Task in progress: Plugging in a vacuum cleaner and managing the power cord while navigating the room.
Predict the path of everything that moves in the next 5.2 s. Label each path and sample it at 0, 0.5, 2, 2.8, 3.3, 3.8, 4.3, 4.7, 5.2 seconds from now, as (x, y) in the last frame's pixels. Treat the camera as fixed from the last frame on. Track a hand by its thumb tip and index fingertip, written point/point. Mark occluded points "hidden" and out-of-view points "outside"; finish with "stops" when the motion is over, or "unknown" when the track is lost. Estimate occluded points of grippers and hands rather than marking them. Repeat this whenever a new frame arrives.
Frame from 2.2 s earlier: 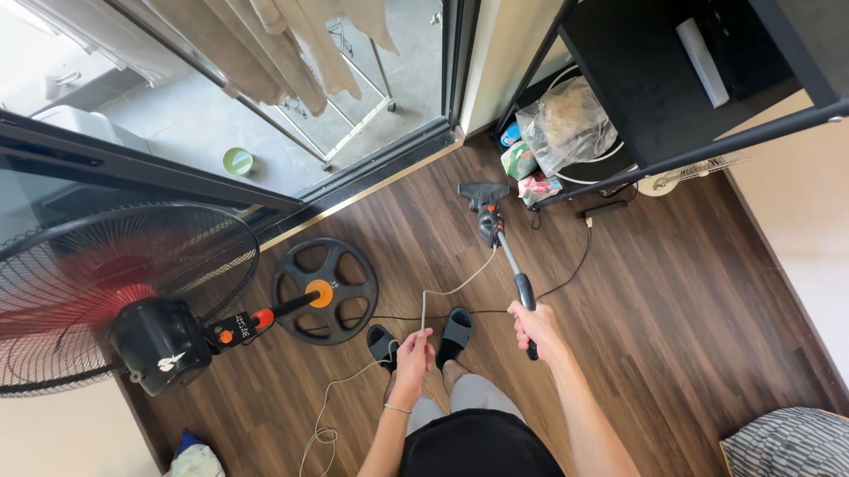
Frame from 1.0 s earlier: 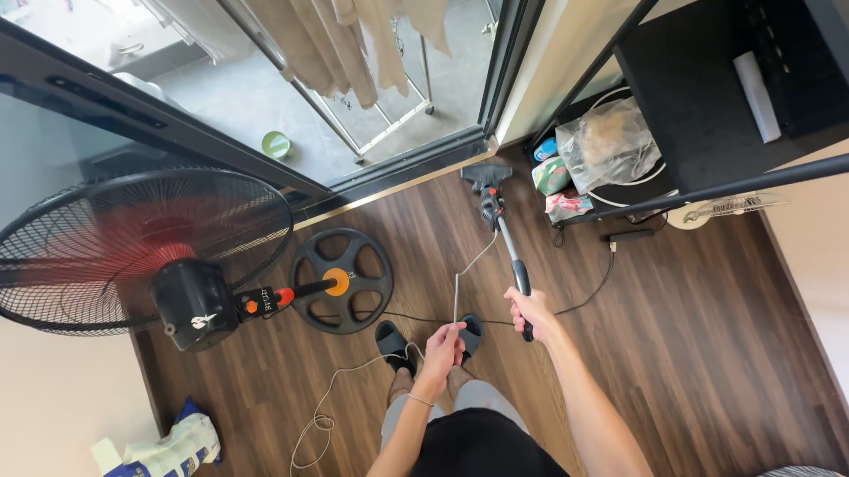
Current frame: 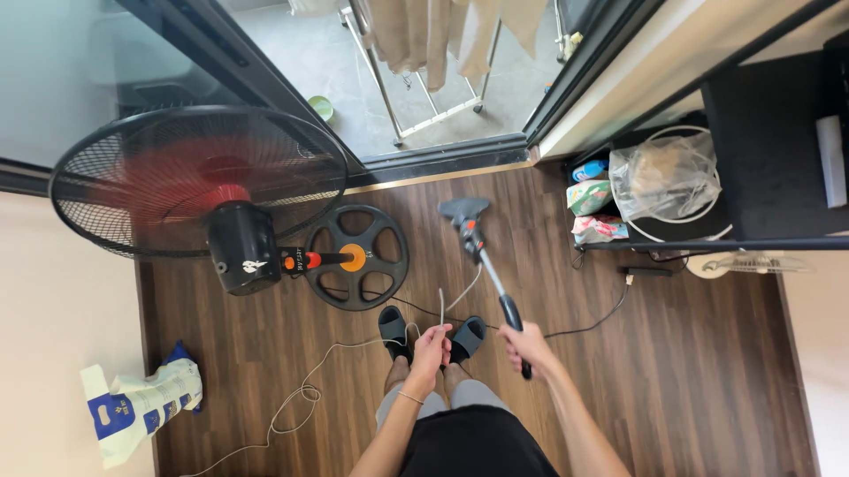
black stick vacuum cleaner: (472, 241) (416, 217) (504, 352) (529, 360) (571, 357) (574, 397) (631, 349) (656, 328) (679, 340)
light grey vacuum power cord: (442, 307) (402, 311) (420, 357) (440, 369) (470, 384) (487, 383) (514, 356) (536, 334) (570, 347)
left hand: (442, 330)/(452, 329) (404, 338)/(415, 336) (406, 375)/(416, 378) (425, 396)/(434, 396) (443, 403)/(451, 405) (466, 399)/(472, 402) (490, 371)/(494, 377) (515, 352)/(519, 358) (552, 371)/(556, 375)
right hand: (498, 332)/(509, 340) (443, 305)/(451, 311) (479, 423)/(482, 437) (491, 440)/(487, 455) (514, 427)/(508, 439) (514, 456)/(507, 469) (568, 400)/(567, 413) (597, 387)/(598, 400) (625, 399)/(622, 413)

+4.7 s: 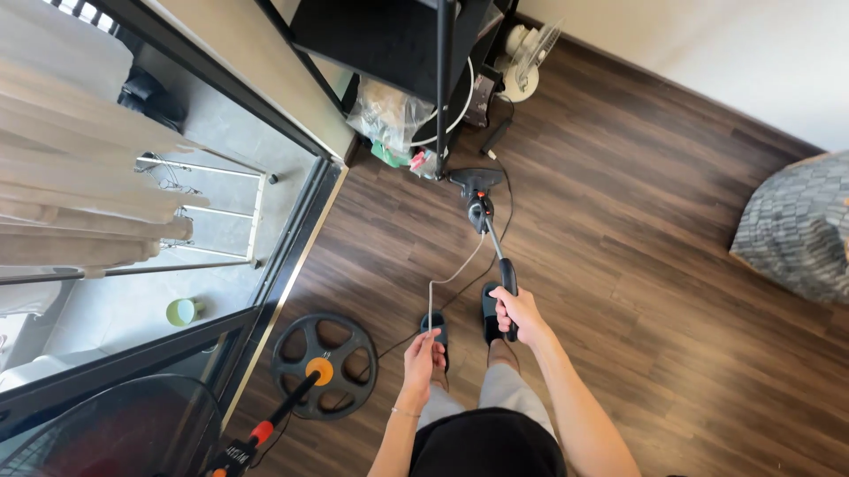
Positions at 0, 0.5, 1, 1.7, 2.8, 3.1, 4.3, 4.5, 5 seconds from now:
black stick vacuum cleaner: (480, 212) (505, 198) (505, 191) (489, 216) (558, 318) (573, 328) (583, 297) (567, 323) (499, 402)
light grey vacuum power cord: (431, 303) (459, 285) (465, 295) (444, 308) (481, 351) (501, 362) (519, 370) (504, 380) (439, 413)
left hand: (430, 335)/(440, 332) (464, 315)/(473, 312) (467, 325)/(476, 322) (444, 338)/(454, 334) (477, 377)/(486, 374) (494, 389)/(503, 386) (515, 401)/(522, 397) (499, 412)/(508, 408) (436, 436)/(445, 433)
right hand: (492, 294)/(504, 301) (519, 277)/(530, 286) (517, 270)/(527, 278) (510, 300)/(521, 305) (552, 428)/(559, 441) (580, 430)/(588, 442) (583, 382)/(590, 392) (564, 408)/(571, 419) outside

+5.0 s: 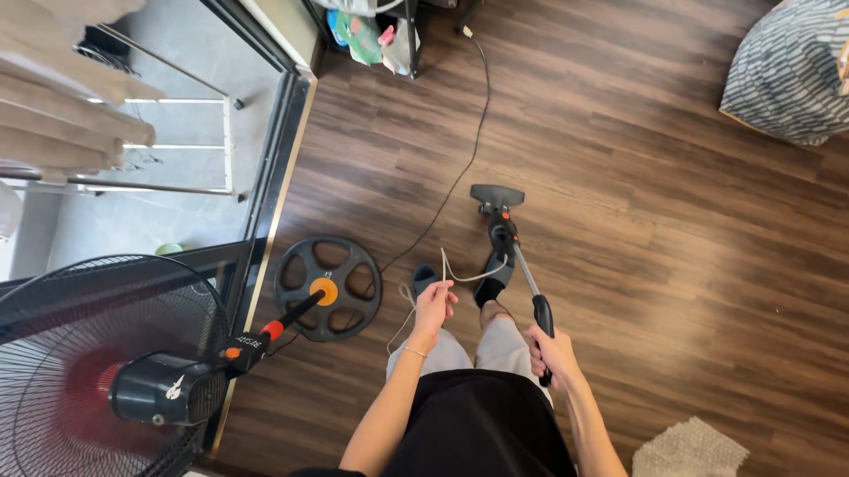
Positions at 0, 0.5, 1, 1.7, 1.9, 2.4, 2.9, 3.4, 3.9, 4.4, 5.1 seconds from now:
black stick vacuum cleaner: (503, 233) (498, 193) (502, 180) (506, 198) (511, 182) (518, 184) (512, 186) (505, 187) (473, 238) (435, 176) (401, 172)
light grey vacuum power cord: (444, 265) (446, 237) (447, 219) (463, 224) (465, 218) (456, 215) (456, 221) (430, 223) (426, 243) (409, 230) (392, 226)
black fan power cord: (439, 209) (439, 209) (439, 209) (439, 209) (439, 209) (439, 209) (440, 199) (417, 210) (424, 211) (411, 207) (393, 209)
black power strip: (466, 16) hidden hidden hidden hidden hidden hidden hidden (438, 84) (433, 92) (416, 95)
left hand: (445, 286)/(454, 284) (451, 266)/(448, 258) (449, 237)/(446, 230) (484, 236)/(483, 232) (478, 231)/(474, 226) (443, 217)/(438, 210) (438, 224)/(435, 227) (419, 239)/(415, 242) (429, 249)/(420, 241) (418, 241)/(408, 233) (404, 238)/(394, 231)
right hand: (528, 328)/(538, 338) (533, 277)/(514, 290) (599, 260)/(590, 267) (529, 262)/(531, 250) (539, 224)/(544, 215) (580, 222)/(575, 224) unknown

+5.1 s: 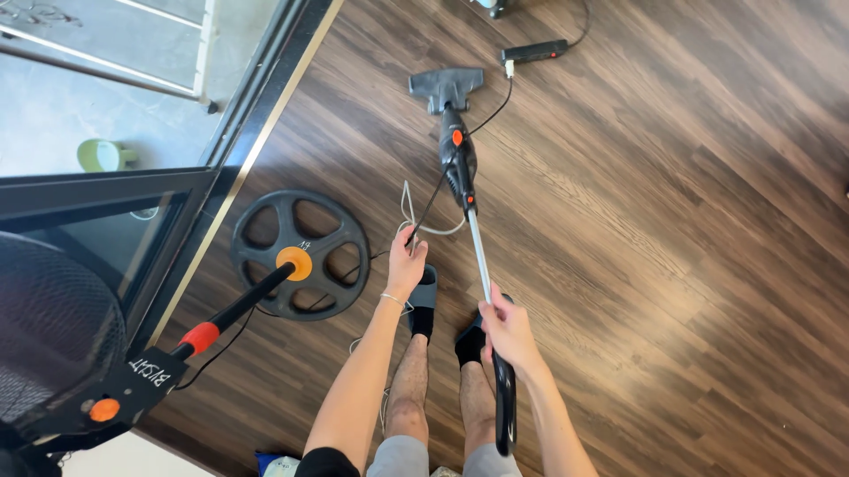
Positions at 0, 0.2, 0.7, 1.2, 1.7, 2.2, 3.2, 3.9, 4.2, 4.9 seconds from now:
black stick vacuum cleaner: (459, 163) (449, 176) (436, 152) (497, 264) (505, 299) (532, 267) (551, 239) (652, 132) (721, 76) (674, 148)
light grey vacuum power cord: (414, 223) (404, 227) (401, 219) (442, 250) (466, 261) (454, 264) (458, 242) (523, 166) (583, 108) (576, 163)
black fan power cord: (427, 209) (411, 207) (409, 205) (473, 218) (481, 240) (486, 242) (479, 223) (550, 144) (605, 102) (584, 149)
black power strip: (535, 52) (535, 52) (535, 52) (543, 54) (537, 72) (537, 72) (551, 63) (562, 48) (575, 44) (566, 49)
left hand: (426, 244)/(415, 228) (413, 238)/(406, 228) (411, 241)/(411, 236) (437, 257)/(435, 248) (447, 275)/(438, 259) (448, 284)/(438, 263) (439, 265)/(437, 260) (482, 203)/(482, 206) (532, 153)/(530, 158) (543, 198)/(524, 173)
right hand: (481, 308)/(482, 285) (473, 321)/(476, 295) (454, 295)/(456, 277) (487, 415)/(492, 394) outside/(509, 453) (503, 403)/(501, 380) (527, 373)/(531, 352) (618, 260)/(613, 250) (679, 202)/(676, 194) (692, 292)/(677, 273)

